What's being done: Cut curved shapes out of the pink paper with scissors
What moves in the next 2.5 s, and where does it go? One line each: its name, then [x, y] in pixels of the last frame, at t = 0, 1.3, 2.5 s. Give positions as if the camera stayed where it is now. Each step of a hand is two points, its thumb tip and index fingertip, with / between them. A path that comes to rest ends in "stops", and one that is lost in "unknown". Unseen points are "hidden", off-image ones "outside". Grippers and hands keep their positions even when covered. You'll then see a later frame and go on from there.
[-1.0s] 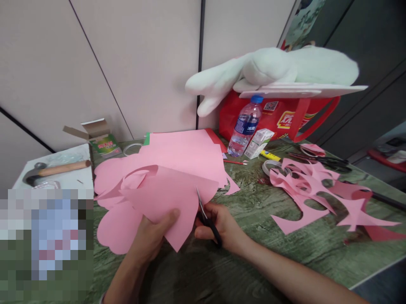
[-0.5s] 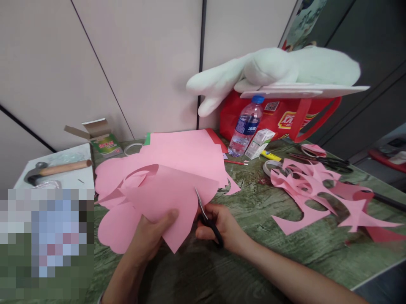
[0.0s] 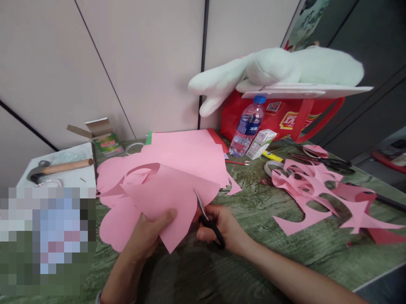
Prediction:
pink paper sheet with cutouts: [169, 198] hidden [184, 186]
right hand: [192, 238]/[197, 227] [190, 233]/[194, 228] [195, 222]/[195, 223]

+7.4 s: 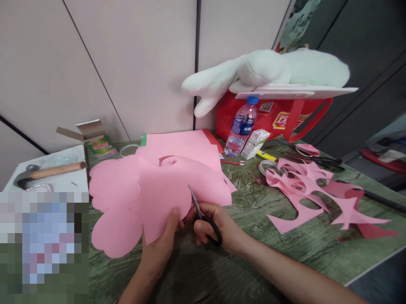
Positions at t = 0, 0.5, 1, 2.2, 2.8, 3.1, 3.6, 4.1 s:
right hand: [191, 224]/[190, 225] [191, 230]/[194, 223] [192, 227]/[194, 222] [190, 228]/[195, 221] [190, 226]/[195, 222] [188, 229]/[194, 223] [191, 237]/[193, 223] [192, 244]/[197, 224]

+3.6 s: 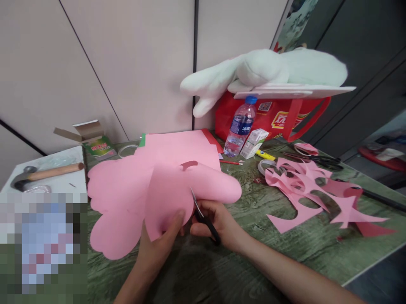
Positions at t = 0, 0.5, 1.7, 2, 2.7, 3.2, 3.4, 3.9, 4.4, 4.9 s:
left hand: [181, 208]/[178, 224] [185, 211]/[179, 239] [187, 212]/[176, 240] [182, 210]/[176, 240] [181, 209]/[176, 236] [179, 207]/[175, 235] [178, 206]/[174, 234] [179, 206]/[179, 230] [187, 213]/[187, 214] [186, 212]/[185, 214]
right hand: [190, 238]/[192, 224] [191, 245]/[197, 225] [190, 239]/[194, 226] [190, 234]/[194, 225] [188, 231]/[195, 223] [188, 231]/[194, 224] [189, 231]/[195, 226] [187, 234]/[194, 232] [189, 244]/[193, 223] [189, 242]/[195, 224]

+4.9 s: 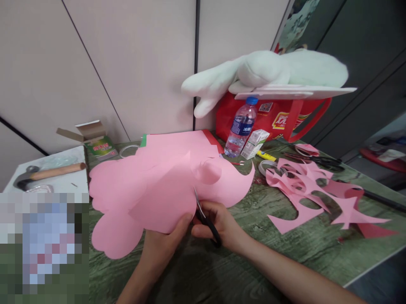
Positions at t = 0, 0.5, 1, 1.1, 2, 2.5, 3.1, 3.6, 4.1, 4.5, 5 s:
left hand: [187, 212]/[186, 213] [185, 211]/[183, 213] [185, 211]/[179, 230] [184, 209]/[178, 231] [181, 207]/[174, 234] [187, 208]/[183, 234] [190, 210]/[183, 233] [189, 209]/[182, 235] [184, 208]/[176, 234] [182, 207]/[175, 235] [180, 206]/[175, 236]
right hand: [191, 242]/[196, 223] [191, 240]/[195, 224] [189, 235]/[195, 223] [188, 234]/[194, 224] [189, 233]/[196, 227] [189, 237]/[194, 231] [191, 239]/[196, 224] [192, 238]/[196, 223] [189, 233]/[195, 224] stops

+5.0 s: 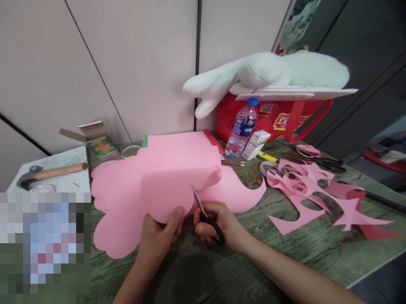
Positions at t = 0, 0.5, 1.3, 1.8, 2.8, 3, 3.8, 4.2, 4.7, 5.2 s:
pink paper sheet with cutouts: [182, 190] [182, 194] [183, 196] [183, 195] [181, 194] [181, 194] [178, 196] [182, 199] [181, 198] [180, 196]
left hand: [182, 206]/[177, 235] [187, 207]/[183, 235] [190, 211]/[187, 237] [190, 210]/[186, 237] [186, 209]/[182, 239] [184, 208]/[181, 237] [185, 206]/[183, 237] [192, 212]/[194, 229] [191, 214]/[190, 235] [188, 212]/[183, 240]
right hand: [191, 232]/[197, 227] [191, 239]/[194, 228] [195, 240]/[196, 227] [197, 239]/[197, 226] [190, 236]/[197, 228] [189, 235]/[197, 230] [190, 240]/[196, 234] [199, 245]/[199, 227] [197, 243]/[199, 227] [195, 243]/[196, 226]

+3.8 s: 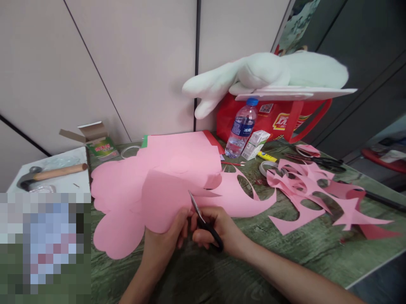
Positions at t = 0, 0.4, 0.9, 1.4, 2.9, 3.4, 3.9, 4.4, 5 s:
left hand: [185, 206]/[183, 238] [192, 213]/[194, 229] [191, 214]/[190, 235] [188, 213]/[183, 241] [184, 208]/[184, 237] [191, 214]/[192, 236] [190, 214]/[189, 240] [187, 212]/[189, 234] [186, 213]/[188, 232]
right hand: [190, 240]/[196, 234] [199, 245]/[199, 227] [197, 243]/[199, 228] [195, 243]/[196, 227] [190, 244]/[196, 235] [195, 247]/[197, 229] [195, 247]/[198, 228] [194, 246]/[196, 228] [191, 239]/[196, 229]

